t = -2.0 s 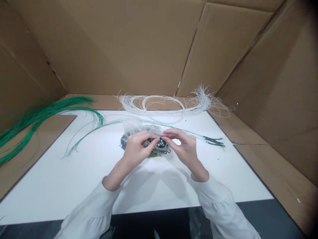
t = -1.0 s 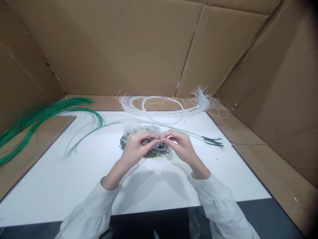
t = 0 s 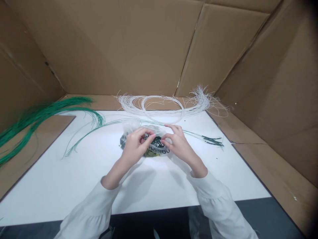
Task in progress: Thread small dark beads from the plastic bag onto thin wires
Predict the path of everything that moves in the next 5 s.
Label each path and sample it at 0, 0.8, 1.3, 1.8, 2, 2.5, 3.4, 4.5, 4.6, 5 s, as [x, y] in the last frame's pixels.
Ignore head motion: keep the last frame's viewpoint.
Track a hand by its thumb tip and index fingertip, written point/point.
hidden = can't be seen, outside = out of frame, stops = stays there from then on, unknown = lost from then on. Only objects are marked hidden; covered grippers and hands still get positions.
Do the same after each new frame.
right hand: [162, 140]/[161, 142] [162, 136]/[161, 134] [162, 138]/[161, 135] [161, 141]/[163, 137] [161, 140]/[162, 135] [162, 136]/[161, 133] [161, 137]/[160, 133] [162, 137]/[161, 137] [162, 137]/[162, 135] [162, 137]/[162, 133]

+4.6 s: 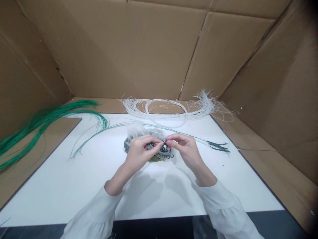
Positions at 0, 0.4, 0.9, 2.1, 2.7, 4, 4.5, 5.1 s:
left hand: [161, 144]/[162, 145] [161, 144]/[162, 146] [162, 144]/[164, 145] [158, 141]/[159, 142] [153, 138]/[154, 138] [156, 139]/[157, 141] stops
right hand: [167, 142]/[166, 140] [167, 142]/[167, 137] [165, 143]/[165, 141] [169, 140]/[171, 142] [171, 138]/[172, 140] [164, 145]/[164, 146] [166, 148]/[164, 150] [164, 145]/[165, 143]

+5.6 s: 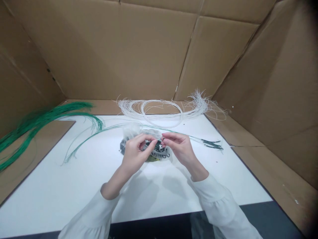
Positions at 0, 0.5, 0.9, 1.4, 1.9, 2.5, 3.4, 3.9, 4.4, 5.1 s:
right hand: [163, 141]/[163, 135] [164, 146]/[166, 142] [164, 146]/[164, 142] [162, 145]/[163, 142] [162, 146]/[163, 142] [162, 146]/[162, 143] [161, 144]/[160, 145] [161, 140]/[161, 139] [164, 144]/[162, 147] [162, 143]/[160, 145]

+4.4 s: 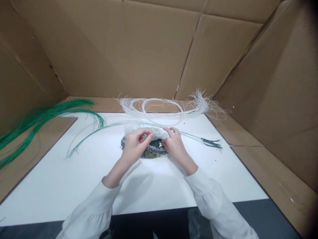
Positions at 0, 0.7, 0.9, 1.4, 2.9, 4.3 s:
left hand: [152, 135]/[152, 136] [152, 136]/[152, 136] [152, 135]/[151, 136] [153, 137]/[154, 138] [157, 140]/[157, 141] [156, 139]/[156, 140]
right hand: [163, 142]/[162, 145] [162, 141]/[160, 143] [161, 139]/[160, 140] [162, 134]/[163, 134] [163, 138]/[163, 134] [162, 139]/[162, 130]

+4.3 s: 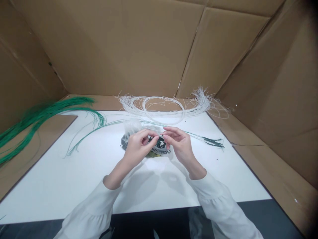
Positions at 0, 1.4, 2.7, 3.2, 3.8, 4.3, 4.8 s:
right hand: [164, 137]/[164, 129] [162, 138]/[159, 138] [163, 142]/[161, 144] [164, 134]/[163, 134] stops

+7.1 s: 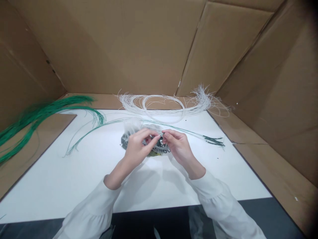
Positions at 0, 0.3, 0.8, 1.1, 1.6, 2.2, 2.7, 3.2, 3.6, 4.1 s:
left hand: [159, 137]/[159, 139] [158, 137]/[159, 138] [158, 137]/[158, 138] [158, 137]/[159, 138] [159, 138]/[159, 139] [160, 138]/[160, 137] [159, 138]/[159, 138] [153, 134]/[154, 132] [153, 136]/[158, 133] [156, 137]/[158, 136]
right hand: [164, 134]/[163, 132] [164, 134]/[163, 132] [164, 134]/[162, 132] [164, 135]/[162, 132] [164, 135]/[161, 133] [162, 137]/[162, 137] [163, 137]/[161, 138] [175, 131]/[171, 132] [172, 139]/[166, 137] [168, 132]/[167, 133]

